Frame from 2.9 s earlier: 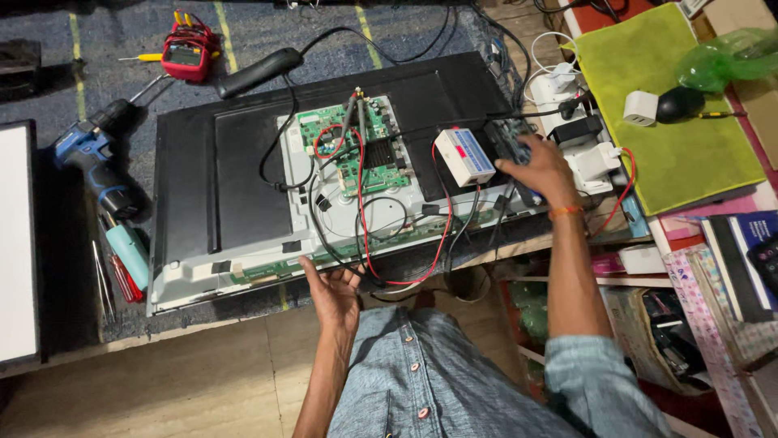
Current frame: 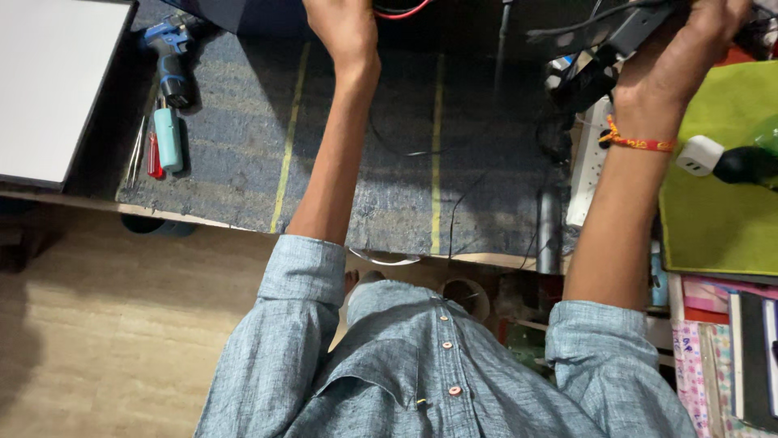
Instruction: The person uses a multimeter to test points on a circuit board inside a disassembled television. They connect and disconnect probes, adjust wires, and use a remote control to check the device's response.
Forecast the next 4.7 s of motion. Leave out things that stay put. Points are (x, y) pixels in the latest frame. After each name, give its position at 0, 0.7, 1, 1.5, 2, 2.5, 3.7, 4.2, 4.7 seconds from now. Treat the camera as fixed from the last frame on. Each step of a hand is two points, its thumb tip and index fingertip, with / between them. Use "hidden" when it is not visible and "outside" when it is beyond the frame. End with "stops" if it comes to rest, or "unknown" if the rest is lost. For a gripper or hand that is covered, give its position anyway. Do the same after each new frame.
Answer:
disassembled flat-screen television: (425, 17) (430, 18) (424, 19) (423, 19) (413, 23) (400, 35) (406, 37) (409, 38) (384, 54)
black tester board with blue LED: (639, 27) (631, 25) (614, 34) (618, 52) (636, 100) (498, 213) (495, 189) stops
black power adapter: (586, 88) (586, 88) (586, 88) (586, 88) (586, 88) (586, 88) (753, 84) hidden hidden
left hand: outside outside outside outside outside (366, 42)/(336, 41) (370, 50)/(339, 49) (373, 48)/(345, 51) (377, 68)/(347, 67)
right hand: outside outside outside (651, 7)/outside (624, 118)/(700, 77) (501, 209)/(491, 200) (692, 95)/(744, 75) (768, 64)/outside unknown

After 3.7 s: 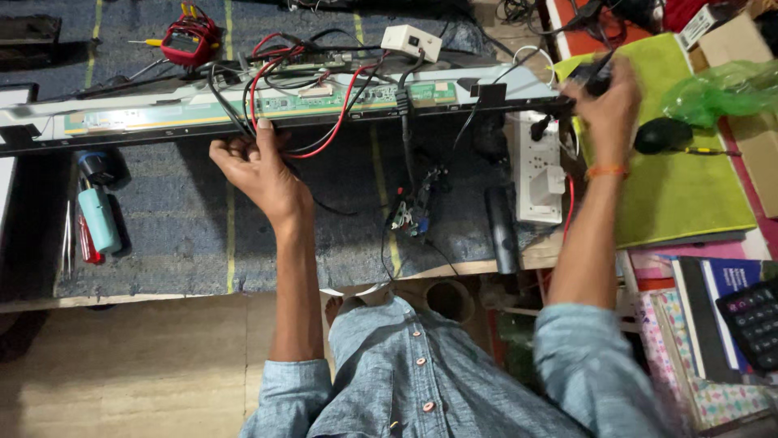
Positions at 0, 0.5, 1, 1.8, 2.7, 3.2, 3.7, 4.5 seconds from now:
disassembled flat-screen television: (292, 105) (295, 106) (275, 124) (320, 107) (329, 110) (331, 109) (331, 103) (305, 108)
black power adapter: (591, 77) hidden hidden (605, 131) (544, 153) (541, 162) (534, 160) (527, 139)
left hand: (261, 124)/(235, 128) (263, 122)/(240, 129) (271, 138)/(246, 142) (270, 125)/(246, 133) (273, 123)/(246, 126) (271, 117)/(251, 123) (272, 114)/(250, 121) (278, 123)/(255, 130)
right hand: (565, 90)/(598, 65) (613, 52)/(643, 29) unknown

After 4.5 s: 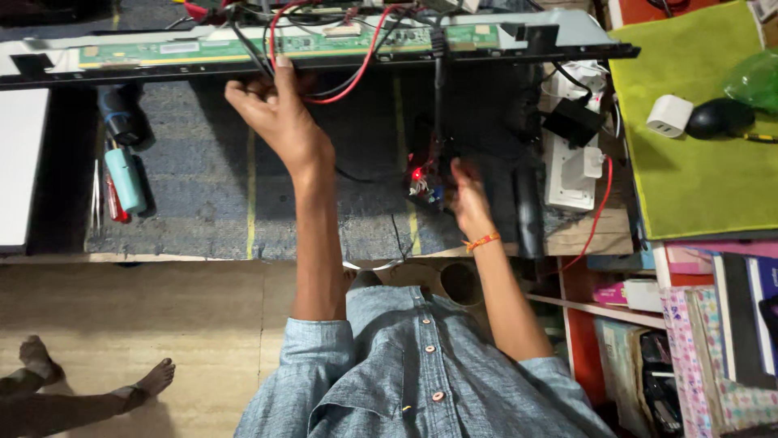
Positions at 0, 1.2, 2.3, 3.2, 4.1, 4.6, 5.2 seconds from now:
disassembled flat-screen television: (310, 49) (320, 17) (323, 8) (325, 2) (326, 4) (323, 12) (324, 13)
black tester board with blue LED: (427, 178) (438, 134) (432, 131) (428, 143) (416, 136) (424, 137) (424, 136)
left hand: (280, 63)/(257, 71) outside/(243, 2) outside outside outside outside outside/(248, 7)
right hand: (454, 165)/(455, 162) (480, 133)/(463, 130) (457, 148)/(452, 125) (459, 144)/(441, 144) (439, 152)/(430, 143) (447, 143)/(434, 146) (445, 147)/(443, 140)

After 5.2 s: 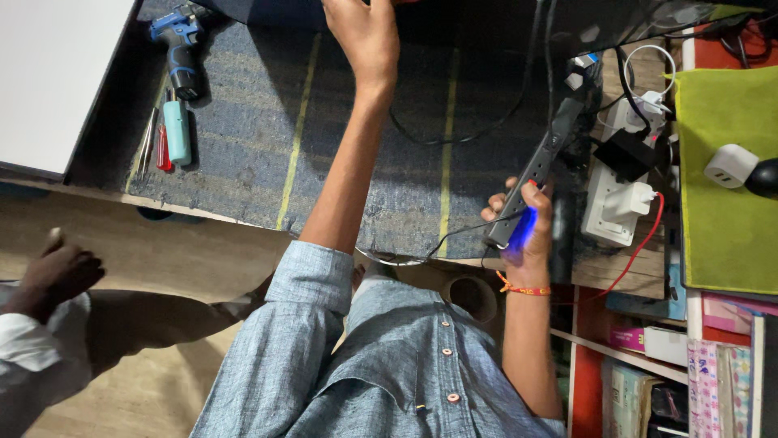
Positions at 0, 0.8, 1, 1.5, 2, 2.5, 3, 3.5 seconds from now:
disassembled flat-screen television: (444, 22) (446, 17) (446, 15) (424, 9) outside (462, 17) (455, 18) (454, 13)

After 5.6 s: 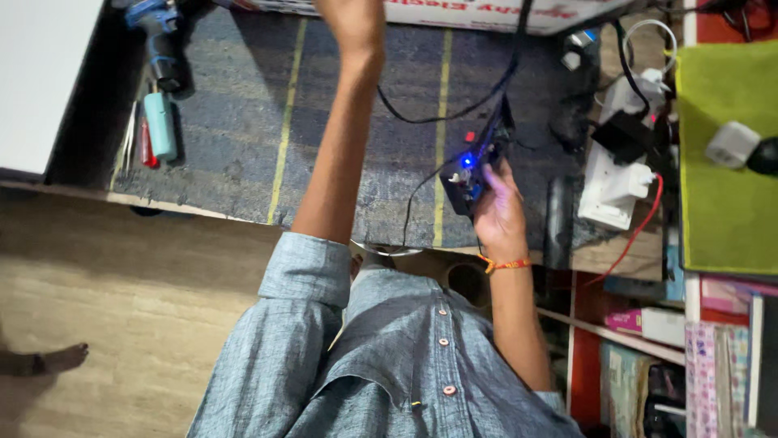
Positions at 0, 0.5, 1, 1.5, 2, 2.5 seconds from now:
disassembled flat-screen television: hidden (435, 14) (421, 6) outside outside outside
right hand: (487, 165)/(490, 143) (496, 178)/(503, 157) (493, 171)/(498, 149) (495, 164)/(493, 152) (502, 159)/(493, 152) (506, 158)/(496, 151)

